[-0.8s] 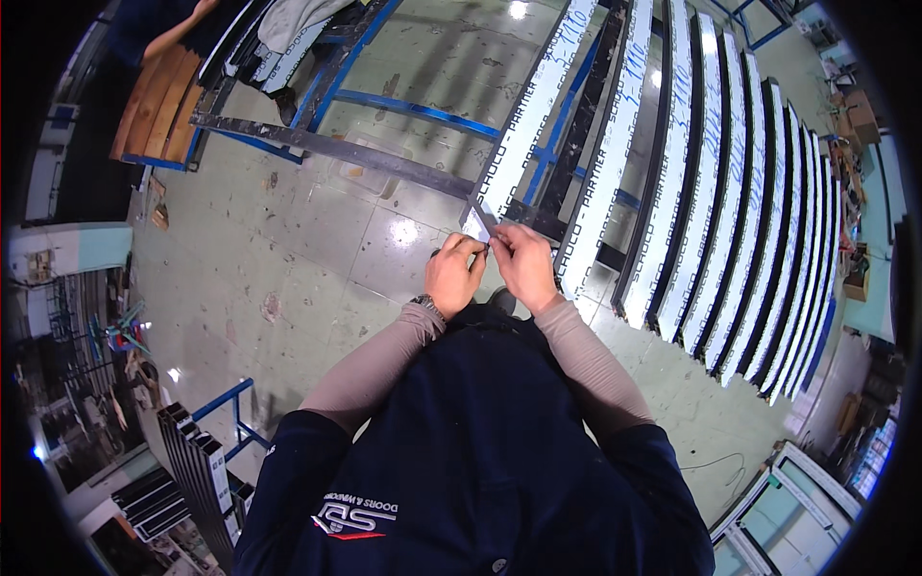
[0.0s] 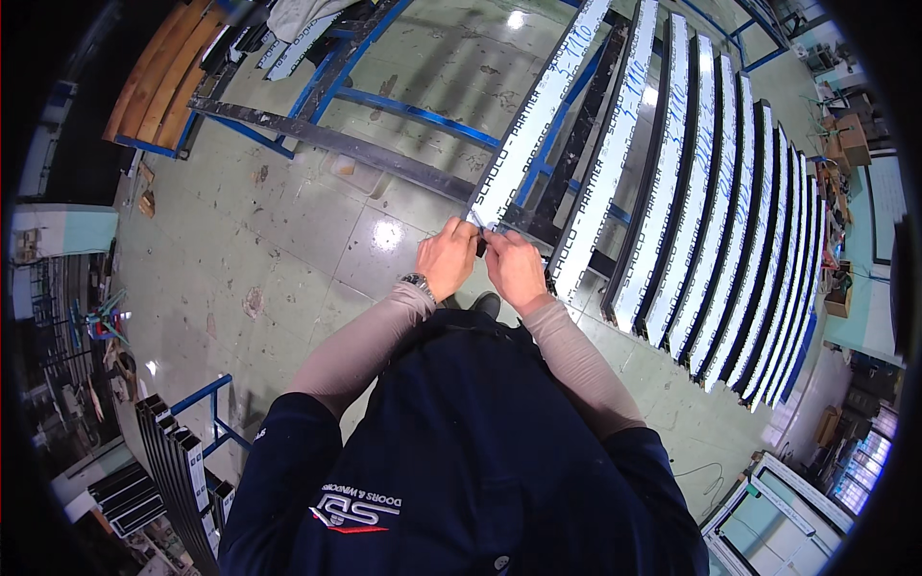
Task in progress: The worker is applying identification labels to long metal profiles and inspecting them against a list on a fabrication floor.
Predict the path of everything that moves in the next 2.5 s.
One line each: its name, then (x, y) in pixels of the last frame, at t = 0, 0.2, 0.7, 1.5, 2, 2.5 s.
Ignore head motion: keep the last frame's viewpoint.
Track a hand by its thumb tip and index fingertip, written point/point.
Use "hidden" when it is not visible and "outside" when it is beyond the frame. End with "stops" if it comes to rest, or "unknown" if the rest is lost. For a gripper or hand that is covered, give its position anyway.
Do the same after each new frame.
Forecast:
flat silver metal blade: (481, 225) (486, 230) (534, 243) (624, 308) (600, 308) (597, 230)
left hand: (474, 239)/(470, 236) (465, 214)/(461, 212) (393, 144)/(394, 150) (548, 297)/(545, 288) (556, 296)/(549, 290) (557, 304)/(553, 289)
right hand: (492, 250)/(488, 236) (491, 252)/(486, 234) (557, 253)/(569, 238) (608, 331)/(617, 319) (587, 326)/(592, 316) (594, 249)/(590, 247)

